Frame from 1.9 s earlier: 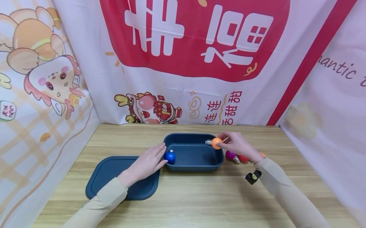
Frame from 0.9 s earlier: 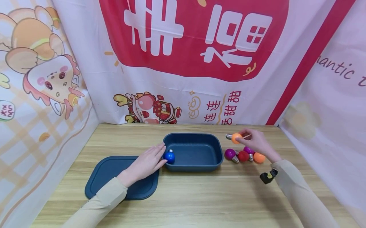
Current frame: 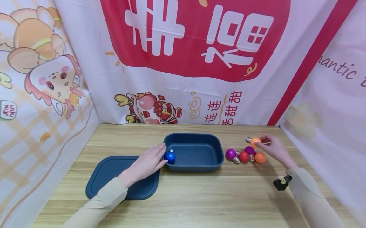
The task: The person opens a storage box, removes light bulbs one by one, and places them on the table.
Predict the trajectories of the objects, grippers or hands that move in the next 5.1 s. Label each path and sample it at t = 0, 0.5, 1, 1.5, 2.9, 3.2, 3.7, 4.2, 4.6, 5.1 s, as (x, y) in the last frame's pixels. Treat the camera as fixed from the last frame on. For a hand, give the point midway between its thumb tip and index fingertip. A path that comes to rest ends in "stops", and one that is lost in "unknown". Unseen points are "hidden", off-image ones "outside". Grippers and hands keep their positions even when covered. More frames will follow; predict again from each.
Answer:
orange light bulb: (255, 142) (264, 146) (269, 150) (271, 154) (271, 158) stops
right hand: (252, 142) (262, 145) (266, 149) (269, 154) stops

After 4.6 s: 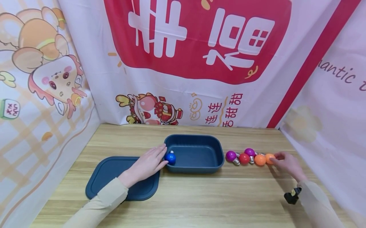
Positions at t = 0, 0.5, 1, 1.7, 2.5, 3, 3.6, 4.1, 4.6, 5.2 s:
right hand: (268, 158) (269, 157) (269, 157) (270, 157) (271, 156) (271, 156) (271, 155) (266, 148) (252, 142) (230, 141)

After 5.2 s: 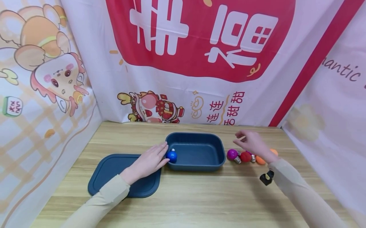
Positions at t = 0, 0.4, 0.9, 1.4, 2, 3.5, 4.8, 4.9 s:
blue light bulb: (172, 156) (172, 156) (172, 156) (172, 156) (172, 156) (170, 153) (201, 149) (204, 147)
right hand: (231, 139) (216, 140) (199, 144) (184, 149) (173, 155) (170, 156) (198, 149) (200, 148)

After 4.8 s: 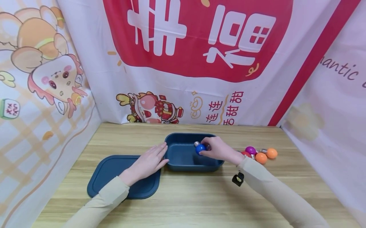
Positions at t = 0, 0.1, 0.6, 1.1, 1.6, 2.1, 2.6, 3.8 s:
blue light bulb: (200, 149) (203, 148) (220, 148) (238, 153) (249, 163) (249, 169) (248, 170) hidden
right hand: (197, 149) (200, 148) (216, 148) (234, 153) (244, 164) (245, 170) (244, 171) unknown

